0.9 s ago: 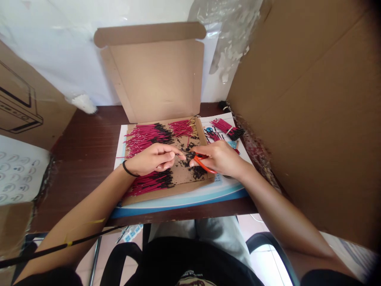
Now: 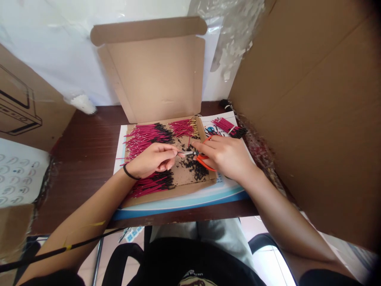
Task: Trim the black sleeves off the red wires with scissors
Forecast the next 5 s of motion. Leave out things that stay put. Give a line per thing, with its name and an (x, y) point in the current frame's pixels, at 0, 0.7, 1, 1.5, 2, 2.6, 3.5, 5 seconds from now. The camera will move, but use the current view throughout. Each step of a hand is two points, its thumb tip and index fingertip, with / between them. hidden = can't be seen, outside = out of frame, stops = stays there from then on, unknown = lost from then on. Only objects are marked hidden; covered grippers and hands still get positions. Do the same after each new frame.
right hand: (201, 151)/(193, 143) (201, 152)/(196, 147) (201, 152)/(197, 150) (194, 163)/(196, 158) (193, 167)/(191, 158) (194, 163)/(191, 154) (193, 159)/(193, 150) (198, 154)/(195, 148)

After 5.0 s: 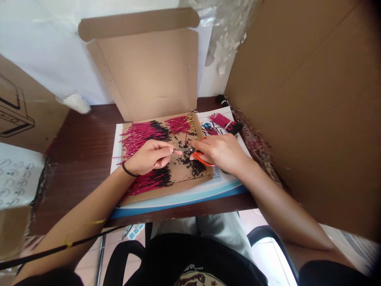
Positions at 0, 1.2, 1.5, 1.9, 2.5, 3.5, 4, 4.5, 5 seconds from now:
right hand: (194, 150)/(192, 145) (196, 147)/(190, 139) (196, 146)/(191, 141) (197, 144)/(190, 137) (192, 151)/(188, 139) (189, 148)/(188, 137) (196, 145)/(189, 137) (196, 145)/(191, 139) (195, 146)/(192, 141)

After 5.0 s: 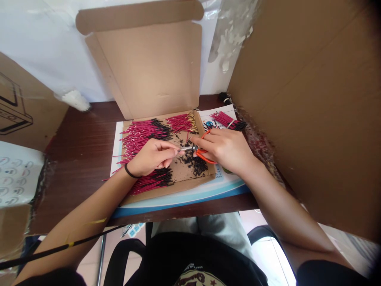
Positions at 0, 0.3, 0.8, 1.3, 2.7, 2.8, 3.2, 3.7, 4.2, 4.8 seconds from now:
orange-handled scissors: (199, 151) (199, 151) (199, 153) (199, 153) (198, 152) (200, 149) (201, 143) stops
left hand: (178, 153)/(183, 155) (178, 153)/(183, 155) (176, 154)/(182, 157) (179, 153)/(183, 158) (181, 152)/(183, 155) (181, 150)/(182, 154) (185, 149)/(181, 154) stops
right hand: (197, 146)/(193, 140) (196, 147)/(194, 140) (196, 149)/(193, 143) (195, 151)/(192, 144) (192, 152)/(190, 142) (193, 147)/(190, 136) (182, 147)/(181, 132) stops

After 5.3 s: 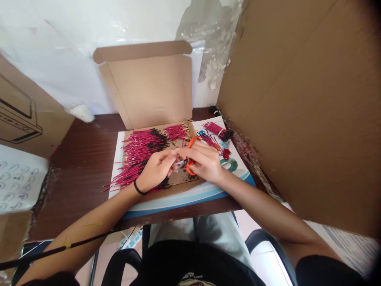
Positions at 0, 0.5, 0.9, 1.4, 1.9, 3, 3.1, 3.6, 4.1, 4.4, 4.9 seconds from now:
orange-handled scissors: (188, 159) (186, 156) (192, 146) (208, 139) (193, 152) (176, 149) (173, 154) (177, 155) stops
thin red wire: (177, 156) (178, 160) (172, 156) (186, 165) (182, 162) (165, 173) (169, 173) (185, 172) (192, 164) (183, 156) (186, 164)
left hand: (179, 151)/(177, 165) (181, 158)/(177, 169) (171, 155)/(165, 168) (175, 157)/(159, 166) (180, 156)/(170, 172) (159, 149)/(145, 164) (161, 149)/(147, 164) (177, 157)/(170, 169) (178, 156)/(176, 167) (169, 145)/(160, 159) (173, 155)/(164, 166)
right hand: (186, 155)/(177, 152) (182, 151)/(176, 144) (195, 143)/(186, 135) (190, 142)/(190, 133) (180, 161)/(174, 142) (183, 156)/(173, 141) (181, 156)/(170, 148) (174, 164)/(176, 170) (176, 153)/(182, 164) (196, 131)/(203, 144) (181, 151)/(176, 153)

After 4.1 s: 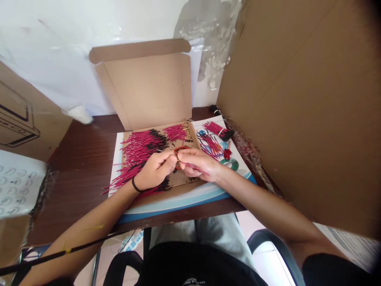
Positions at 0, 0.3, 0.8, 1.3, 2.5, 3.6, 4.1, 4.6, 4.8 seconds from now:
orange-handled scissors: (179, 149) (179, 149) (179, 149) (179, 149) (179, 149) (176, 151) (187, 152) (185, 154) (183, 151)
thin red wire: (192, 166) (182, 157) (185, 166) (178, 162) (183, 173) (156, 163) (162, 147) (166, 150) (165, 149)
left hand: (178, 157)/(176, 169) (168, 146)/(159, 161) (172, 156)/(163, 168) (176, 161)/(171, 165) (178, 176)/(174, 178) (159, 135)/(154, 144) (163, 148)/(169, 143) (169, 150)/(168, 151) (167, 150)/(167, 151)
right hand: (175, 155)/(182, 166) (195, 132)/(203, 145) (180, 152)/(175, 155) (178, 158)/(176, 164) (187, 149)/(186, 156) (186, 153)/(176, 139) (183, 151)/(179, 140) (188, 150)/(182, 143) (187, 150)/(180, 142)

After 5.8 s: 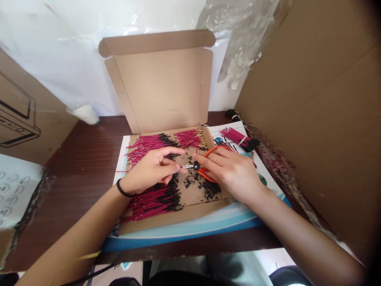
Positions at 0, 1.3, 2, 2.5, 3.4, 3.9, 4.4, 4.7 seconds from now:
orange-handled scissors: (202, 167) (205, 172) (205, 169) (208, 167) (198, 179) (202, 174) (202, 174) (201, 177)
thin red wire: (180, 168) (183, 170) (187, 169) (192, 167) (177, 135) hidden hidden hidden
left hand: (182, 169)/(187, 154) (182, 171)/(188, 150) (189, 170)/(191, 158) (195, 172)/(193, 177) (175, 134)/(177, 136) (162, 158)/(162, 158) (173, 163)/(171, 164) (172, 161)/(171, 165)
right hand: (203, 164)/(195, 155) (206, 167)/(200, 162) (193, 168)/(189, 156) (194, 166)/(192, 154) (190, 177)/(184, 167) (189, 175)/(186, 163) (189, 178)/(185, 164) (187, 181)/(183, 166)

